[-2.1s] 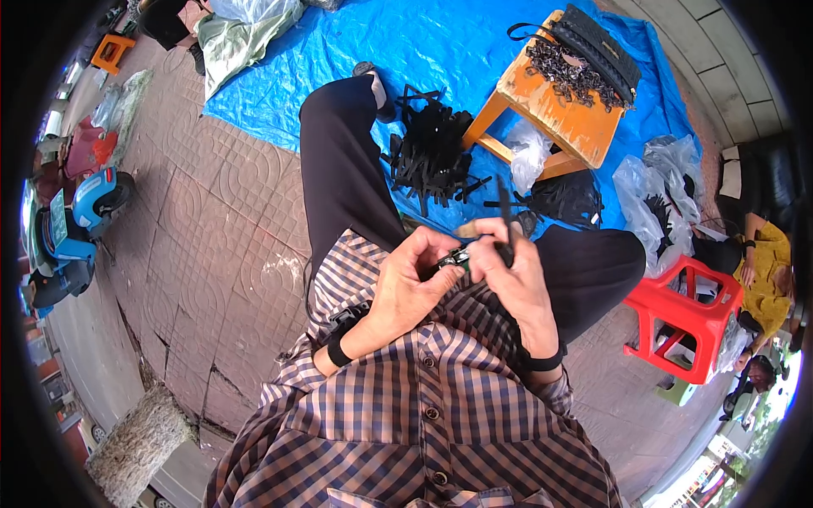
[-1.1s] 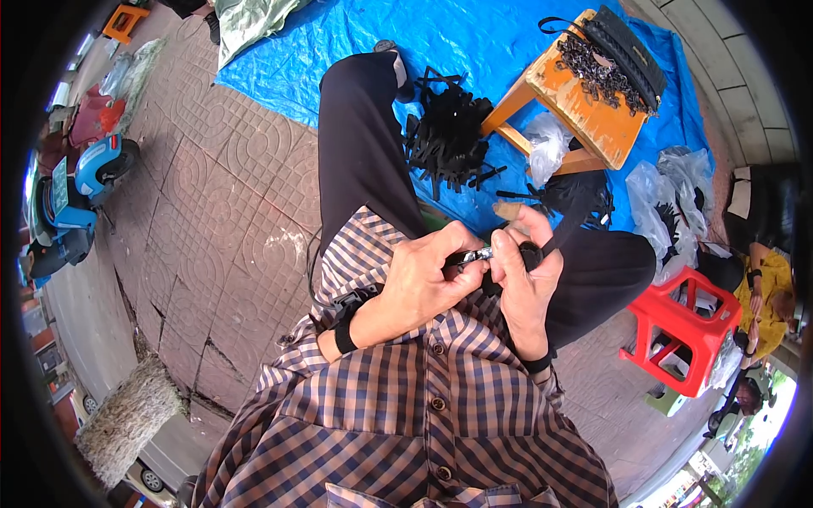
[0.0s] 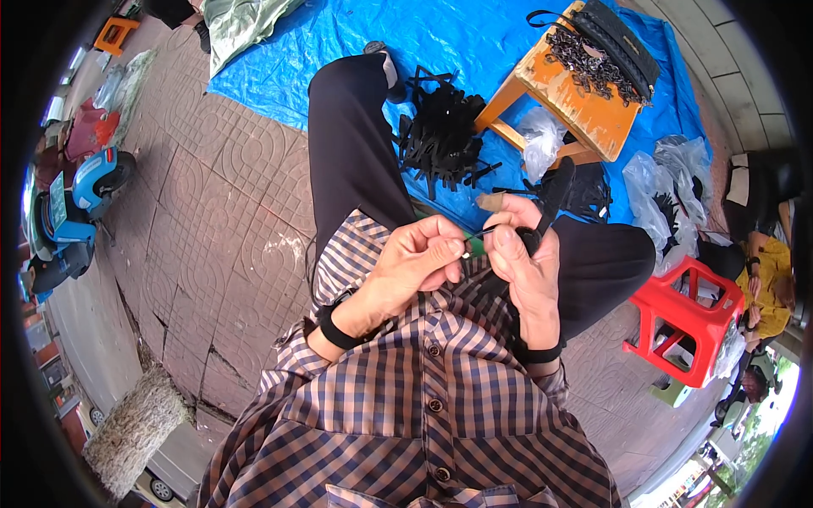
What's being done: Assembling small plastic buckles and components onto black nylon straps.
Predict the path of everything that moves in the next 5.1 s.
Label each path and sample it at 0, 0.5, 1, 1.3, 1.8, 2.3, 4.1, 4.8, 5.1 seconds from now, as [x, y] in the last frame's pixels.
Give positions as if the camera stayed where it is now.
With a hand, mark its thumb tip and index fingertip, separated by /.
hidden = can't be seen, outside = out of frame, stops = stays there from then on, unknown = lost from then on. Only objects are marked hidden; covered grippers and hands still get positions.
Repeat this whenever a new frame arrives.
bunch of black nylon straps: [531, 236] [524, 234] [524, 230] [526, 232] [526, 249] [522, 249] [519, 240] [515, 249] [514, 260]
short black nylon strap: [475, 236] [464, 270] [461, 268] [458, 267] [461, 266] [459, 260] [457, 253] [453, 257] [455, 240]
left hand: [461, 242]/[464, 242] [464, 256]/[461, 245] [459, 253]/[461, 248] [456, 252]/[453, 245] [453, 254]/[454, 248] [451, 259]/[455, 254] [448, 259]/[447, 249] [445, 251]/[445, 246] [446, 248]/[440, 234]
right hand: [495, 228]/[495, 209] [481, 230]/[477, 222] [482, 229]/[478, 219] [486, 228]/[479, 220] [479, 240]/[481, 229] [475, 236]/[478, 227] [478, 238]/[473, 225] [462, 238]/[468, 227] [468, 239]/[476, 225]

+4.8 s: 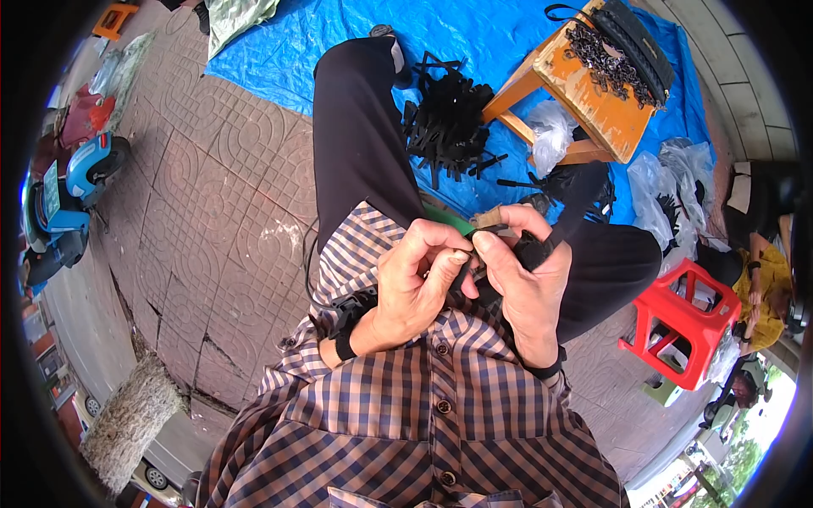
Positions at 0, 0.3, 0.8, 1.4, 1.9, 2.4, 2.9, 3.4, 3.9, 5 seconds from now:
bunch of black nylon straps: [535, 253] [534, 265] [538, 265] [540, 252] [543, 218] [559, 226] [551, 214] [542, 239] [534, 236] [533, 246]
short black nylon strap: [470, 258] [473, 240] [476, 239] [480, 238] [475, 231] [515, 246] [503, 236] [482, 206] [482, 209] [484, 214]
small shiny buckle clip: [467, 254] [468, 248] [474, 250] [480, 236] [482, 213] [503, 256] [490, 247] [472, 231] stops
left hand: [461, 252]/[461, 246] [463, 248]/[456, 233] [468, 251]/[455, 235] [474, 238]/[471, 227] [473, 244]/[467, 233] [490, 259]/[492, 264] [485, 251]/[494, 261] [464, 235]/[472, 230] [462, 231]/[471, 221] [484, 249]/[472, 230]
right hand: [481, 239]/[487, 227] [486, 240]/[496, 226] [492, 242]/[499, 231] [500, 231]/[505, 222] [524, 210]/[501, 202] [543, 208]/[538, 184] [523, 200]/[517, 179] [504, 232]/[495, 238] [486, 232]/[485, 235] [488, 240]/[492, 239]

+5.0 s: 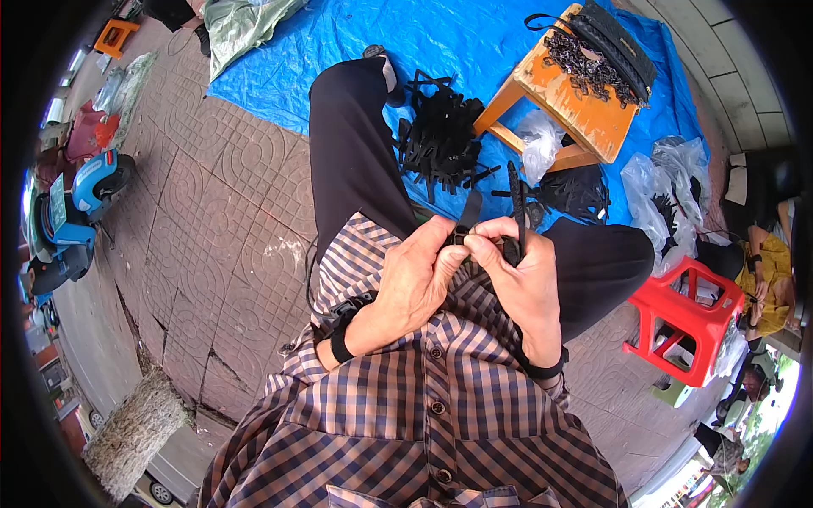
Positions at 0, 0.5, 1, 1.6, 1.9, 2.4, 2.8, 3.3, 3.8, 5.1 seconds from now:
bunch of black nylon straps: [516, 245] [523, 239] [523, 227] [523, 201] [515, 208] [508, 207] [513, 188] [589, 87] [586, 91] [566, 174]
short black nylon strap: [467, 217] [470, 238] [474, 228] hidden hidden hidden hidden hidden hidden hidden
short black nylon strap: hidden hidden hidden hidden hidden [482, 212] [478, 207] [465, 156] [453, 177] [477, 192]
left hand: [469, 250]/[458, 234] [465, 252]/[464, 254] [454, 238]/[460, 249] [488, 224]/[478, 202] [482, 240]/[478, 221] [458, 228]/[454, 219] [452, 216]/[449, 210] [453, 202]/[462, 206] [458, 223]/[469, 208] [460, 221]/[469, 181]
right hand: [472, 241]/[476, 241] [478, 222]/[484, 226] [488, 208]/[483, 225] [538, 162]/[524, 168] [536, 166]/[516, 168] [503, 188]/[483, 181] [493, 191]/[485, 200] [575, 94]/[583, 92] [575, 99]/[586, 97] [540, 175]/[528, 177]

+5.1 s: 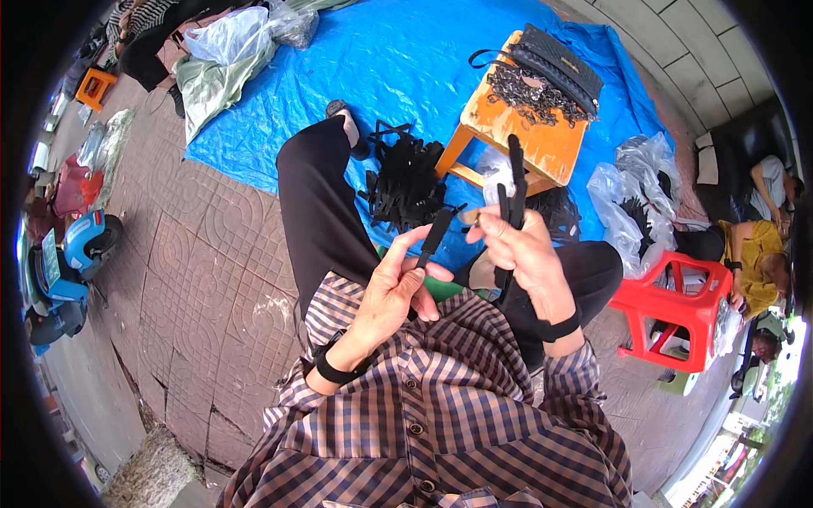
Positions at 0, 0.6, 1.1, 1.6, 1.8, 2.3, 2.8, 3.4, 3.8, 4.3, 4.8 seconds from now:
bunch of black nylon straps: [513, 210] [514, 232] [507, 237] [471, 263] [473, 260] [471, 269] [487, 269] [483, 261] [485, 257] [480, 256] [473, 257]
short black nylon strap: [433, 240] [442, 251] [449, 261] [445, 267] [443, 268] [427, 290] [425, 292] [437, 281] [433, 319] [435, 284] [436, 286]
small shiny buckle clip: hidden [470, 239] [471, 247] [452, 260] [453, 260] [437, 283] [439, 285] [438, 282] [435, 297] [431, 281] [428, 284]
left hand: [420, 269]/[425, 231] [423, 270]/[431, 251] [430, 277]/[435, 258] [431, 283]/[435, 262] [435, 279]/[438, 257] [448, 292]/[441, 277] [438, 292]/[433, 280] [432, 285]/[433, 283] [428, 288]/[442, 289] [428, 285]/[424, 274] [426, 284]/[424, 279]
right hand: [487, 215]/[479, 218] [489, 236]/[483, 241] [487, 234]/[482, 247] [446, 261]/[449, 276] [449, 263]/[450, 276] [447, 267]/[443, 254] [454, 265]/[455, 243] [450, 266]/[447, 248] [442, 270]/[440, 267] [442, 258]/[441, 262] [436, 266]/[437, 262]

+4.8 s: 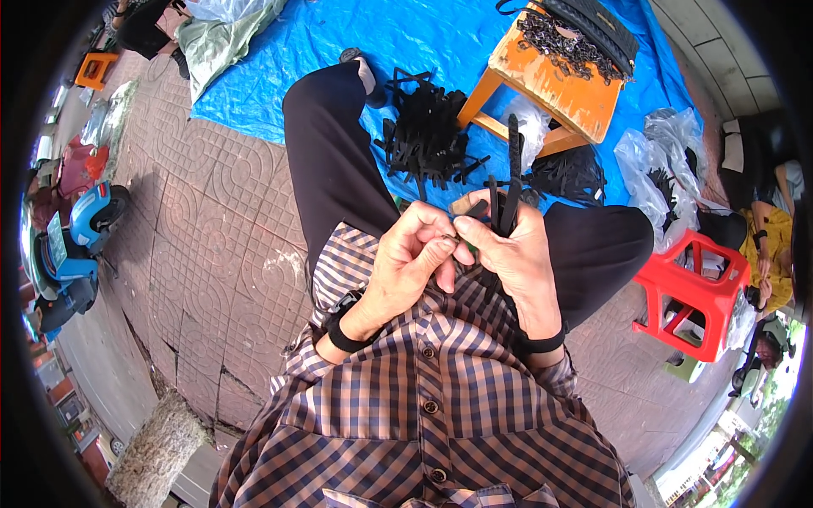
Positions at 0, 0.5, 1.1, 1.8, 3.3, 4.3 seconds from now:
bunch of black nylon straps: [506, 211] [515, 207] [507, 239] [518, 235] [518, 189] [498, 211]
short black nylon strap: [462, 241] [462, 222] [458, 225] [458, 232] [465, 230] hidden
left hand: [450, 239]/[448, 234] [441, 240]/[440, 236] [440, 235]/[441, 232] [444, 241]/[441, 237] [449, 248]/[463, 259] [431, 234]/[429, 236]
right hand: [463, 219]/[463, 214] [471, 216]/[464, 207] [457, 225]/[467, 220] [467, 230]/[472, 224] [475, 191]/[474, 177] [448, 230]/[461, 239]

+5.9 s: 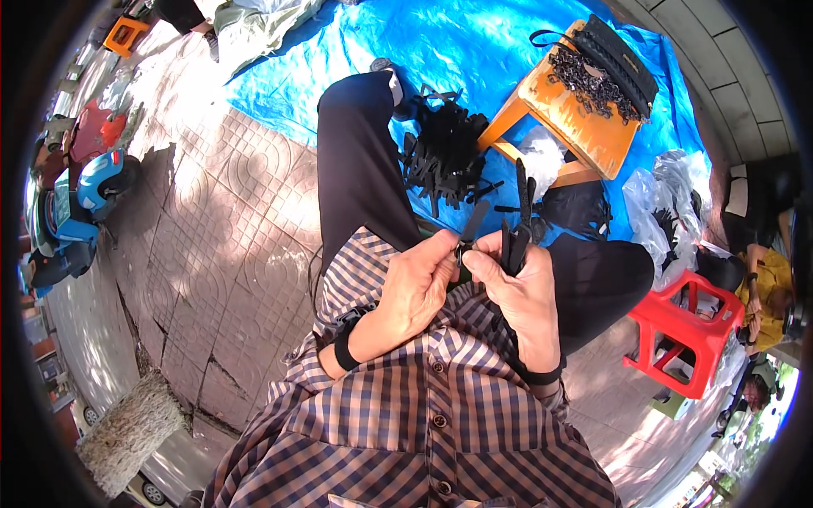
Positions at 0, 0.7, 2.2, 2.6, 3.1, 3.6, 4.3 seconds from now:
bunch of black nylon straps: [516, 246] [522, 244] [530, 225] [528, 233] [511, 224] [511, 227] [495, 226]
short black nylon strap: [471, 226] [472, 227] [473, 246] [479, 240] [477, 134] hidden hidden
short black nylon strap: hidden hidden hidden hidden hidden [489, 246] [489, 228]
left hand: [452, 253]/[459, 245] [475, 272]/[459, 250] [457, 259]/[470, 256] [464, 249]/[466, 270] [476, 173]/[470, 150] [480, 253]/[471, 243] [474, 228]/[476, 226]
right hand: [466, 258]/[470, 258] [475, 254]/[475, 255] [502, 223]/[493, 231] [493, 226]/[491, 248] [522, 187]/[514, 200] [531, 191]/[509, 196] [485, 211]/[473, 219]

